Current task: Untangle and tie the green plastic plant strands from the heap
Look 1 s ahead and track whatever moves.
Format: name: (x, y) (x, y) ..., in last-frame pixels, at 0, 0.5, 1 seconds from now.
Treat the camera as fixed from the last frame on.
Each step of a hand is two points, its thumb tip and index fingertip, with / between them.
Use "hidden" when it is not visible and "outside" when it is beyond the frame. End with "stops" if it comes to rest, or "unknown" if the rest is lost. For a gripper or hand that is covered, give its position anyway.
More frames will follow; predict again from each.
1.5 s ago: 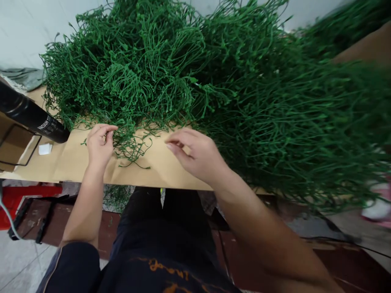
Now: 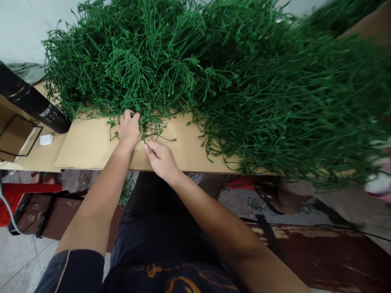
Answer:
right hand: (146, 146)/(153, 155) (158, 139)/(158, 147) (159, 149)/(159, 156)

